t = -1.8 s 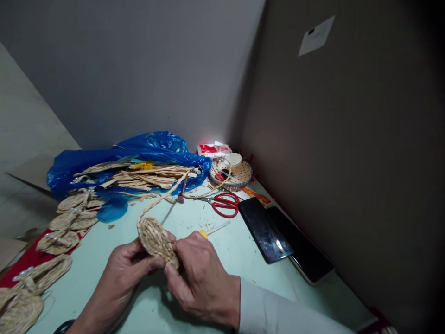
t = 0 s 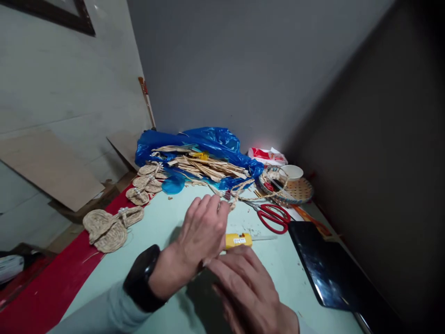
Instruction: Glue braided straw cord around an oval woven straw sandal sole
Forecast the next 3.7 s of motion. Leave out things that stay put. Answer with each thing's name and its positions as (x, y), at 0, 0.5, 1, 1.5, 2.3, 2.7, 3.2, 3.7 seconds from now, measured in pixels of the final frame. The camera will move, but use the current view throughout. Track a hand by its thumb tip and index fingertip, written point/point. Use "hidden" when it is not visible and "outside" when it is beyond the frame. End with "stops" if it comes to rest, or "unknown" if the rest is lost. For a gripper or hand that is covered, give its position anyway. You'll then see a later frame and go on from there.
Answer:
oval woven straw sole with braided cord: hidden hidden (213, 225) (211, 226) (221, 228) (216, 235) (243, 271) (226, 262)
left hand: (229, 220)/(226, 212) (243, 237)/(242, 221) (243, 233)/(239, 233) (236, 231)/(239, 233) (229, 213)/(215, 194) (219, 209)/(214, 200) (246, 243)/(247, 234) (233, 230)/(224, 224)
right hand: (217, 283)/(201, 262) outside/(176, 268) (191, 320)/(181, 273) (187, 305)/(202, 329) (254, 238)/(256, 255) (255, 232)/(254, 241) (269, 223)/(253, 212) (260, 229)/(255, 235)

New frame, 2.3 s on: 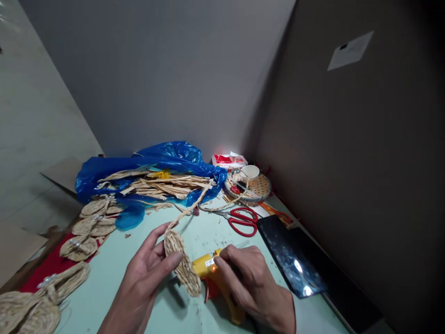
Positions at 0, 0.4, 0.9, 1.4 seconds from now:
oval woven straw sole with braided cord: (181, 263) (179, 273) (206, 314) (191, 305)
left hand: (184, 243)/(174, 221) (177, 239)/(175, 227) (206, 276)/(209, 260) (192, 262)/(189, 253)
right hand: (219, 261)/(224, 281) (221, 251)/(221, 263) (227, 241)/(213, 232) (222, 249)/(221, 256)

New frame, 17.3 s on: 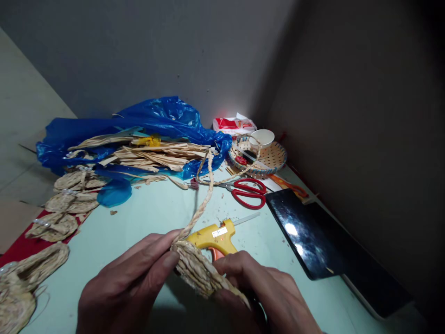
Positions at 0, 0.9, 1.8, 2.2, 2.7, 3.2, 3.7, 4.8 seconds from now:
oval woven straw sole with braided cord: (203, 273) (211, 277) (214, 285) (214, 291) (213, 292) (211, 300) (206, 304) (207, 278)
left hand: (174, 247)/(179, 236) (177, 247)/(180, 238) (181, 266)/(181, 249) (181, 274)/(187, 258) (189, 282)/(200, 256) (182, 275)/(173, 313) (182, 272)/(176, 272) (185, 278)/(192, 255)
right hand: (211, 287)/(207, 278) (213, 283)/(228, 295) (221, 288)/(226, 298) (221, 302)/(228, 307) (223, 290)/(228, 298) (229, 307)/(239, 324) (221, 318)/(232, 323) (222, 272)/(218, 282)

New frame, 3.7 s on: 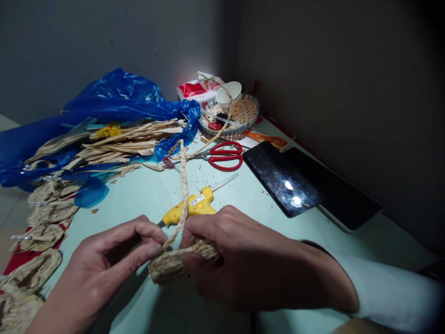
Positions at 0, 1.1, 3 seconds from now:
oval woven straw sole with braided cord: (181, 263) (176, 242) (175, 252)
left hand: (158, 243)/(155, 245) (156, 247)/(162, 227) unknown
right hand: (189, 269)/(197, 271) (187, 233)/(186, 242) (177, 235)/(183, 243)

